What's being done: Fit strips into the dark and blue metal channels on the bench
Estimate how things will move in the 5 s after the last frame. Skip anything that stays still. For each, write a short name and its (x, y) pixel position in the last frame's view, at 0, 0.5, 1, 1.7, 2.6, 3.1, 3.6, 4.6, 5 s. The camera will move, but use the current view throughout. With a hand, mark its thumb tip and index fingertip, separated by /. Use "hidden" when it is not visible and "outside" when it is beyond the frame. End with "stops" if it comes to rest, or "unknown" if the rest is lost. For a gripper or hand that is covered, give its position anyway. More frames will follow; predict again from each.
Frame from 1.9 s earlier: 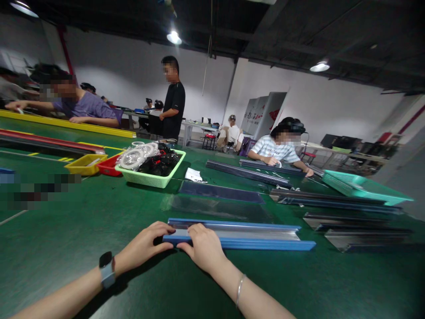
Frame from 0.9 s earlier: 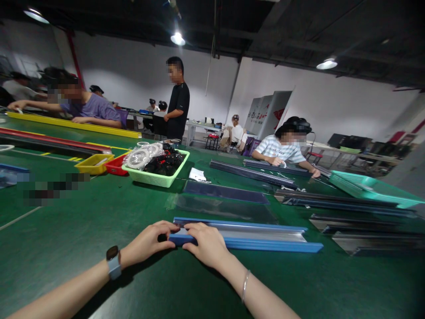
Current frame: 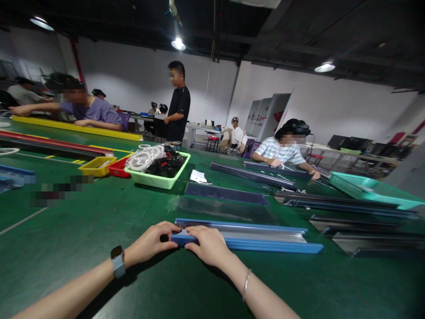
left hand: (177, 244)/(169, 245) (177, 244)/(169, 246) (178, 244)/(173, 245) (177, 243)/(170, 245) (178, 243)/(182, 236) (178, 243)/(175, 243) (178, 245)/(174, 243) (178, 247)/(172, 247) (179, 247)/(173, 248)

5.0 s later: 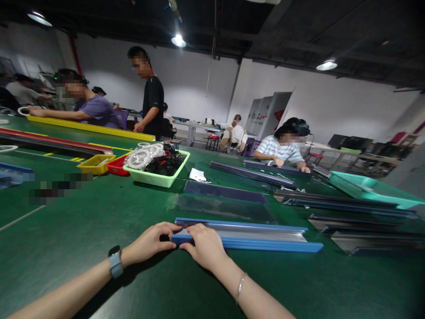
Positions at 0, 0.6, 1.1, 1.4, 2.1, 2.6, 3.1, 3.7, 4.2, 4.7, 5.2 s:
left hand: (177, 246)/(171, 246) (177, 245)/(169, 245) (177, 245)/(171, 244) (177, 245)/(170, 244) (177, 245)/(185, 233) (178, 243)/(184, 230) (178, 243)/(184, 229) (178, 242)/(182, 233) (179, 242)/(185, 232) stops

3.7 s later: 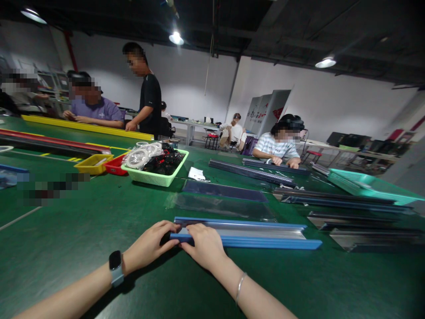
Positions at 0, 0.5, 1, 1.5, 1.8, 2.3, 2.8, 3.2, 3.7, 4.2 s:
blue metal channel: (243, 234) (243, 233) (243, 233) (243, 234) (241, 234) (240, 233) (236, 235) stops

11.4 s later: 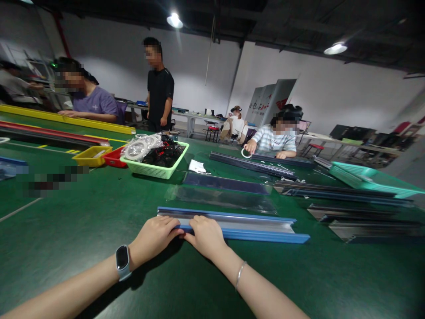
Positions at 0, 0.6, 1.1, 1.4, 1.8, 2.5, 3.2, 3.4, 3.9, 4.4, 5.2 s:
blue metal channel: (228, 226) (228, 225) (228, 225) (229, 225) (230, 226) (230, 227) (226, 226) (220, 224) stops

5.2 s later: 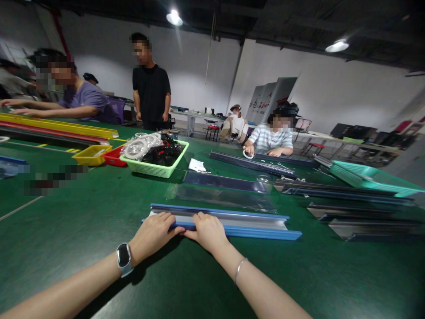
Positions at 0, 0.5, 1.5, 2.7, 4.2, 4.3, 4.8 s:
blue metal channel: (220, 222) (219, 222) (220, 222) (219, 222) (213, 221) stops

